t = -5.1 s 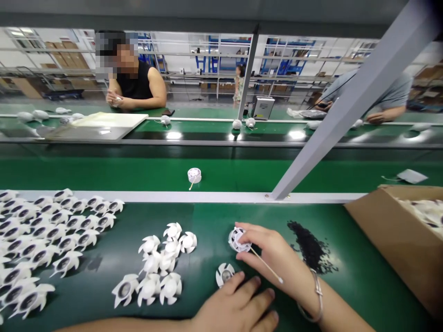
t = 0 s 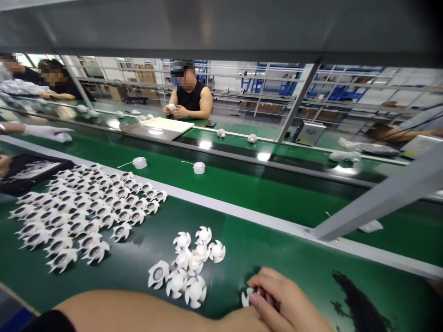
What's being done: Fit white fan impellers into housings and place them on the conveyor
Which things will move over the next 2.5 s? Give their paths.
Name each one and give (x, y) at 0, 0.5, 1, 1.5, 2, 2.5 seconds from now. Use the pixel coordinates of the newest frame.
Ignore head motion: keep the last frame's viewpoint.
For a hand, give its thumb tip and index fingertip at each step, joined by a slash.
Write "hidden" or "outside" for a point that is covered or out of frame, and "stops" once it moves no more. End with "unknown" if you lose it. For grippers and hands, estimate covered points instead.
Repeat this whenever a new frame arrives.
white round housing with wire: (370, 225) hidden hidden hidden (271, 290) (259, 304)
left hand: outside outside outside outside outside outside/(257, 319)
right hand: (252, 294)/(247, 296) (258, 295)/(249, 294) (259, 290)/(253, 283) (290, 201)/(298, 194) (271, 276)/(265, 262) (265, 314)/(253, 307)

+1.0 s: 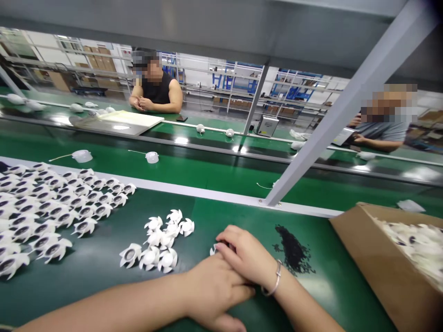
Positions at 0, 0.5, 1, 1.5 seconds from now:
white round housing with wire: hidden hidden (218, 234) (214, 251)
left hand: outside/(258, 293) outside/(247, 292) (213, 309)/(217, 286) (210, 292)/(214, 264)
right hand: (219, 247)/(216, 245) (247, 181)/(253, 175) (225, 233)/(222, 225) (222, 262)/(213, 259)

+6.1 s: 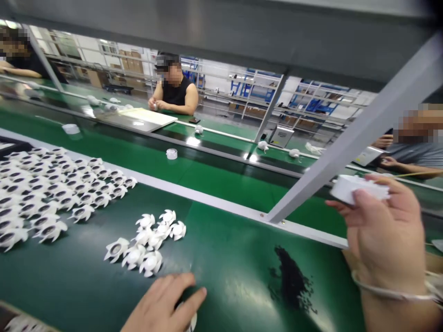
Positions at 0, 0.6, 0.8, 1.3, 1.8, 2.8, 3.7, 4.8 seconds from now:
white round housing with wire: (356, 191) (201, 296) (200, 289) (215, 234) (126, 154) stops
white fan impeller: (190, 321) (198, 298) (199, 291) (215, 236) hidden hidden hidden hidden
white fan impeller: (134, 255) (134, 255) (134, 255) (134, 255) (134, 255) (134, 255) (134, 255) (151, 250)
white fan impeller: (145, 222) (145, 222) (145, 222) (145, 222) (145, 222) hidden (155, 226) (163, 218)
white fan impeller: (178, 231) (178, 231) (178, 231) (178, 231) (178, 231) (175, 234) (223, 239) (223, 250)
white fan impeller: (167, 218) (167, 218) (167, 218) (167, 218) (167, 218) (173, 219) (202, 227) (202, 227)
white fan impeller: (162, 231) (162, 231) (162, 231) (162, 231) (162, 231) (166, 228) (187, 224) (187, 224)
left hand: (190, 319)/(197, 291) (184, 318)/(192, 280) (186, 306)/(197, 284) (177, 308)/(186, 281) (157, 276)/(145, 225) (158, 244)/(171, 225) (172, 223)/(172, 218) (151, 261)/(158, 244)
right hand: (352, 194)/(369, 180) (207, 310)/(199, 307) (203, 300)/(193, 300) (225, 248)/(221, 231) (221, 261)/(220, 234) (171, 246)/(172, 211) (213, 247)/(214, 236) (213, 269)/(213, 249)

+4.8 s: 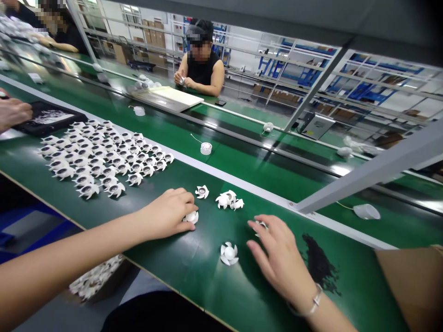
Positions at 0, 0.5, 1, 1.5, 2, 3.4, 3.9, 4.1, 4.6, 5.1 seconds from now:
white fan impeller: (191, 217) (206, 227) (222, 238) stops
white fan impeller: (202, 192) (202, 192) (202, 192) (202, 192) (202, 192) (247, 205) stops
white fan impeller: hidden hidden (172, 215) (177, 213) (182, 210) (232, 209) stops
white fan impeller: (261, 226) (260, 228) (249, 221) (240, 215) (233, 210) (250, 227) stops
white fan impeller: (237, 204) (237, 204) (222, 199) (262, 232) stops
white fan impeller: (224, 200) (224, 200) (223, 209) (222, 218) (238, 232) stops
left hand: (194, 225)/(198, 213) (199, 220)/(208, 217) (176, 224)/(178, 211) (187, 223)/(195, 211) (187, 238)/(188, 197) (254, 212)/(256, 207) (251, 214)/(257, 201) (247, 215)/(255, 204) stops
right hand: (249, 239)/(248, 224) (238, 258)/(231, 256) (223, 205)/(223, 192) (233, 220)/(226, 209) (244, 218)/(239, 219) (308, 256)/(303, 254) (295, 242)/(297, 253) (274, 218)/(271, 221) (248, 204)/(246, 206) (253, 191)/(256, 193)

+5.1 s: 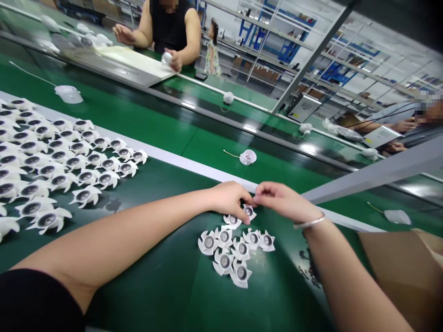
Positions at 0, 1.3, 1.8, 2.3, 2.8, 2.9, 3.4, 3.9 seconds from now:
white round housing with wire: (248, 157) (260, 204) (268, 201) (288, 161) stops
white fan impeller: (248, 212) (254, 205) (262, 202) hidden hidden hidden hidden hidden
white fan impeller: (232, 220) (232, 220) (232, 220) (236, 218) (238, 219) (241, 216) (245, 215) (246, 215)
left hand: (250, 224)/(253, 209) (260, 198)/(251, 193) (250, 214)/(253, 194) (249, 223)/(250, 202) (250, 223)/(250, 204) (253, 219)/(250, 203) (242, 232)/(250, 209) (245, 230)/(249, 208)
right hand: (255, 194)/(257, 194) (257, 211)/(255, 206) (271, 210)/(267, 199) (305, 246)/(311, 259) (310, 251)/(303, 249) (308, 250)/(302, 247) (313, 253)/(303, 249) (314, 255)/(312, 262)

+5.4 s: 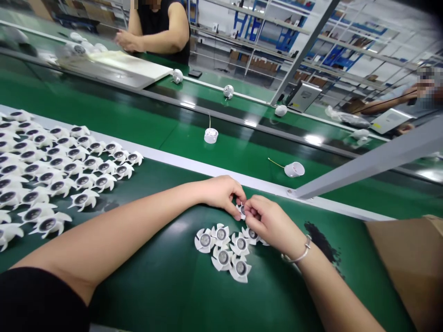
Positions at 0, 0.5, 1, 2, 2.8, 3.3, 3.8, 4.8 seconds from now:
white round housing with wire: (294, 170) (294, 170) (296, 161) (270, 198) (274, 181) stops
left hand: (240, 224)/(244, 210) (240, 223)/(243, 209) (243, 222)/(244, 207) (251, 191)/(250, 182) (264, 218)/(251, 192) (268, 296)/(286, 247) (269, 310)/(289, 256) (266, 312)/(288, 260)
right hand: (248, 214)/(248, 218) (245, 212)/(245, 213) (265, 181)/(263, 168) (264, 203)/(267, 198) (287, 199)/(287, 188) (326, 277)/(322, 271) (319, 272)/(316, 271) (307, 263)/(301, 253)

